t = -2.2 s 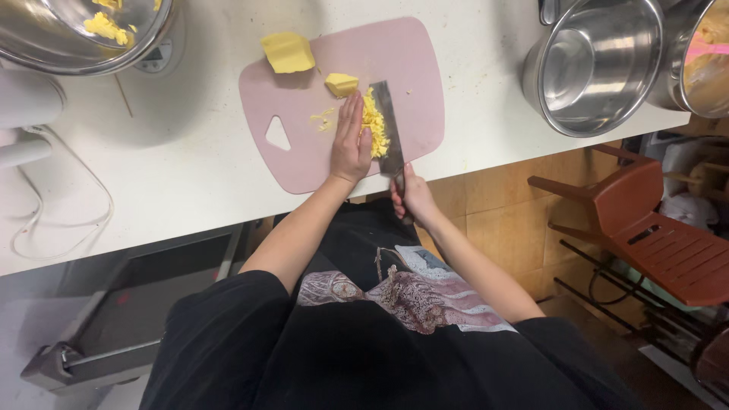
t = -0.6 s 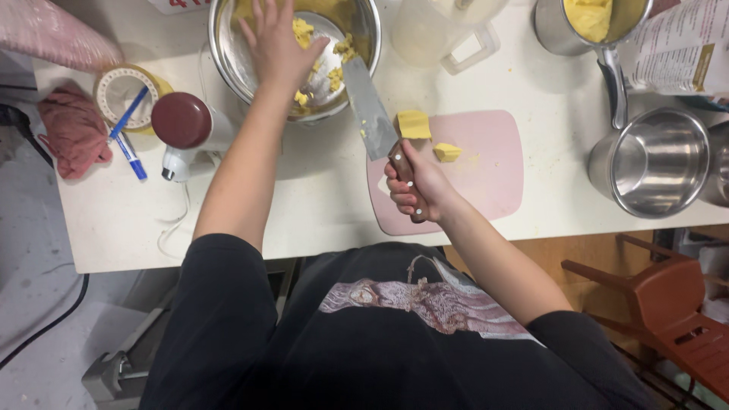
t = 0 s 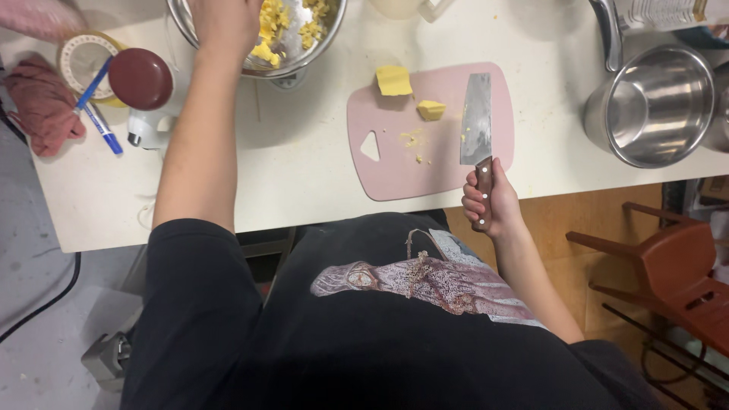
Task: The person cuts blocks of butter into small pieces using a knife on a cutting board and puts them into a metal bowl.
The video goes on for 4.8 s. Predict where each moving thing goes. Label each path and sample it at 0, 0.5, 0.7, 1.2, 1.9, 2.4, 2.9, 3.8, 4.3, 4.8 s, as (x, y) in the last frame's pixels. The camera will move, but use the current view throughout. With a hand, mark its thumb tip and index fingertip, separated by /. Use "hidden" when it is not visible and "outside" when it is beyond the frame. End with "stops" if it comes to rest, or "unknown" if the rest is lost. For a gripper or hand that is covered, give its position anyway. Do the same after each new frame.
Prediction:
cleaver knife with wooden handle: (478, 150) (484, 160) (474, 173) (469, 181) (397, 174) (346, 63) (354, 79) (454, 124) (476, 151) (460, 149)
small chunk of butter: (431, 109) (431, 109) (431, 109) (431, 109) (431, 109) (431, 109) (431, 109) (405, 86) (444, 132) (442, 142)
right hand: (498, 158)/(476, 183) (501, 174)/(479, 197) (489, 185)/(472, 209) (484, 193)/(465, 216) (417, 181)/(404, 208) (373, 65)/(361, 104) (383, 85)/(370, 124) (463, 145)/(452, 164) (493, 165)/(484, 185) (479, 164)/(481, 181)

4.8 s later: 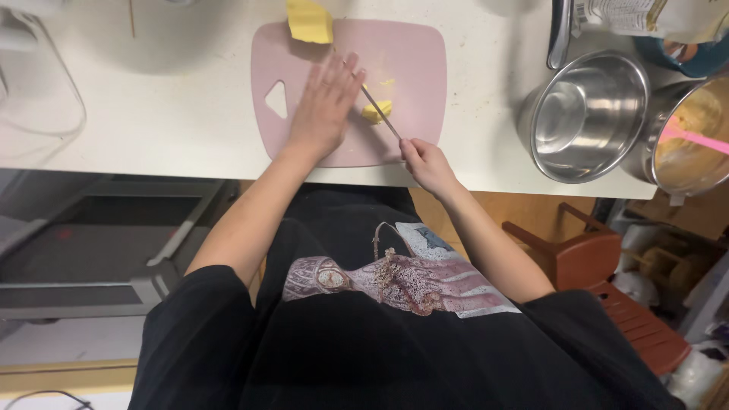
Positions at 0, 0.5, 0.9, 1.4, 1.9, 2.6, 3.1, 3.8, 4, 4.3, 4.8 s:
cleaver knife with wooden handle: (386, 121) (381, 119) (382, 124) (388, 118) (387, 118) (382, 109) (382, 117) (380, 111) (383, 104) (383, 111) (379, 113)
left hand: (335, 110)/(360, 69) (342, 105)/(365, 76) (344, 114)/(362, 75) (351, 98)/(382, 65) (347, 111)/(377, 65) (346, 105)/(371, 58) (349, 113)/(370, 66) (352, 109)/(367, 59) (353, 99)/(371, 56) (348, 104)/(367, 63) (342, 111)/(357, 66)
right hand: (404, 141)/(404, 161) (392, 139)/(398, 161) (387, 139)/(386, 157) (400, 131)/(403, 163) (399, 137)/(403, 166) (392, 128)/(398, 157) (391, 129)/(393, 153) (391, 126)/(396, 157) (395, 122)/(401, 155) (388, 124)/(391, 144) (386, 133)/(398, 156)

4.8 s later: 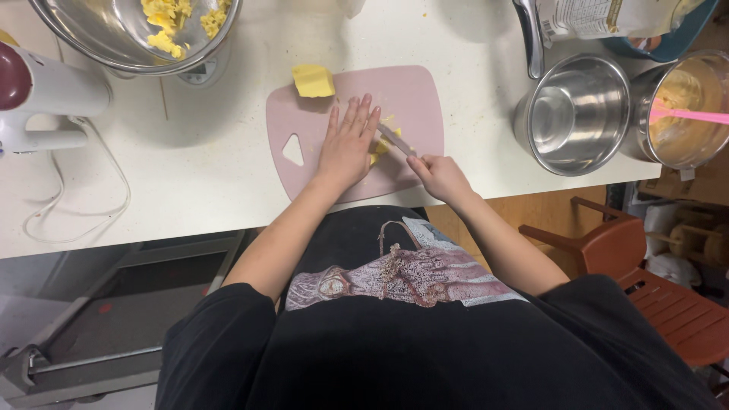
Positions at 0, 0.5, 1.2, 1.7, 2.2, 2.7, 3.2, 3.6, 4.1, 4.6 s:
left hand: (366, 147)/(375, 107) (379, 138)/(385, 99) (368, 145)/(378, 101) (365, 146)/(375, 100) (368, 143)/(378, 98) (365, 141)/(373, 95) (366, 143)/(372, 96) (373, 143)/(375, 99) (379, 141)/(366, 101) (377, 148)/(371, 106)
right hand: (410, 159)/(423, 177) (412, 152)/(422, 179) (408, 151)/(418, 178) (408, 152)/(417, 179) (409, 154)/(418, 181) (406, 149)/(417, 177) (407, 149)/(419, 176) (412, 148)/(425, 177) (411, 145)/(427, 169) (417, 140)/(436, 164)

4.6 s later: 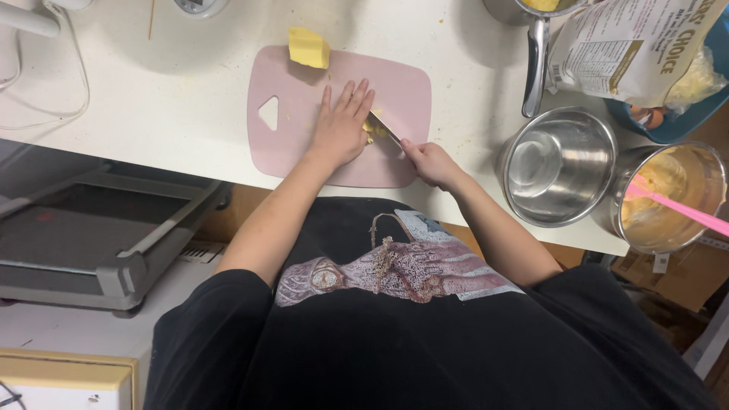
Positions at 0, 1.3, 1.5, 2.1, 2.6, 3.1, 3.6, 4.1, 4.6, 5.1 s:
cleaver knife with wooden handle: (391, 133) (386, 128) (385, 131) (382, 134) (380, 133) (388, 150) (388, 143) (401, 132) (395, 144) (385, 139)
small chunk of butter: (374, 128) (374, 128) (374, 128) (374, 128) (374, 128) (374, 128) (374, 128) (360, 142) stops
left hand: (364, 135)/(371, 91) (360, 133)/(361, 87) (358, 135)/(360, 91) (353, 139)/(353, 93) (350, 137)/(350, 92) (345, 173)/(345, 130) (346, 173)/(338, 132) (349, 169)/(336, 143) (314, 140)/(313, 121) (356, 173)/(347, 134)
right hand: (404, 140)/(415, 170) (398, 135)/(414, 165) (396, 137)/(415, 167) (395, 142)/(412, 171) (393, 141)/(408, 169) (399, 155)/(410, 155) (401, 143)/(416, 152) (416, 133)/(426, 149) (418, 148)/(436, 162) (393, 139)/(412, 141)

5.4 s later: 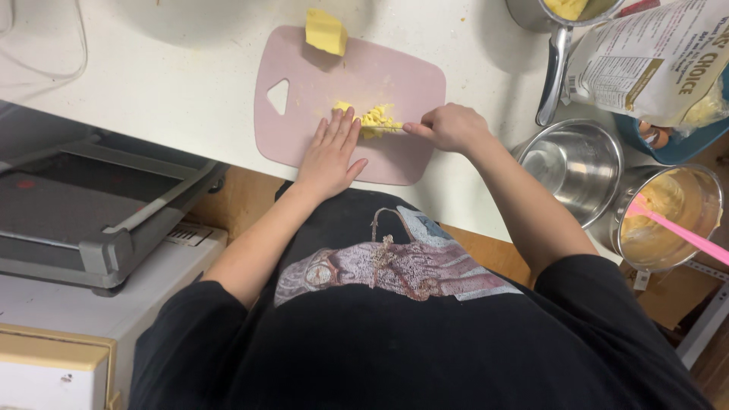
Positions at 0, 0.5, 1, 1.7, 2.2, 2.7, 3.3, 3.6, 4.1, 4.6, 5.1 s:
cleaver knife with wooden handle: (394, 128) (398, 123) (404, 127) (409, 121) (408, 119) (416, 117) (408, 123) (410, 123) (406, 123) (406, 130) (378, 128)
left hand: (364, 163)/(356, 118) (368, 162)/(358, 115) (367, 153)/(363, 112) (368, 146)/(367, 106) (370, 141)/(369, 101) (372, 136)/(374, 96) (365, 138)/(368, 98) (366, 140)/(368, 101) (365, 140)/(362, 100) (346, 142)/(339, 98) (323, 153)/(316, 112)
right hand: (407, 129)/(426, 136) (410, 123)/(431, 130) (414, 127)/(433, 131) (422, 123)/(439, 127) (422, 121)/(438, 129) (429, 119)/(444, 131) (419, 124)/(433, 133) (421, 125)/(435, 136) (421, 128)/(438, 145) (421, 140)/(424, 169) (390, 143)/(385, 169)

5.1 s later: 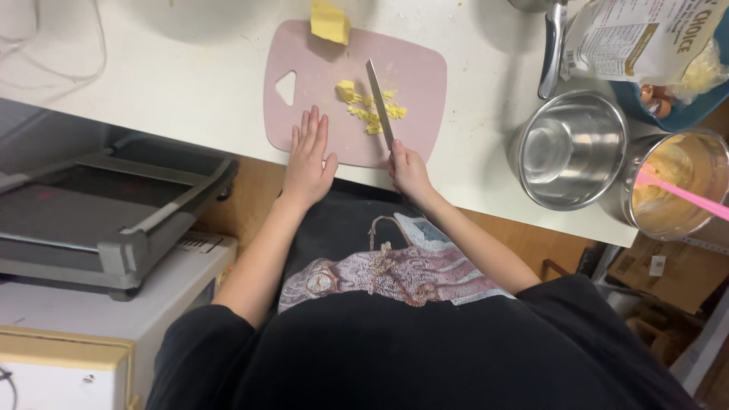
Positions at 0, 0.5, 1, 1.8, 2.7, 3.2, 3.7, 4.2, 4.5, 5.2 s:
cleaver knife with wooden handle: (385, 126) (381, 130) (378, 128) (381, 129) (390, 129) (395, 123) (394, 129) (404, 128) (410, 127) (375, 120)
left hand: (331, 154)/(322, 114) (306, 144)/(303, 100) (278, 121)/(287, 76) (277, 119)/(286, 76) (277, 122)/(284, 79) (273, 125)/(279, 82) (274, 126)/(279, 82) (274, 128)/(279, 84) (275, 128)/(280, 85) (275, 135)/(274, 91)
right hand: (397, 140)/(394, 167) (388, 144)/(379, 171) (383, 139)/(368, 165) (387, 139)/(374, 165) (394, 138)/(380, 161) (402, 136)/(389, 161) (400, 138)/(387, 161) (409, 139)/(396, 161) (416, 137)/(402, 159) (383, 133)/(374, 160)

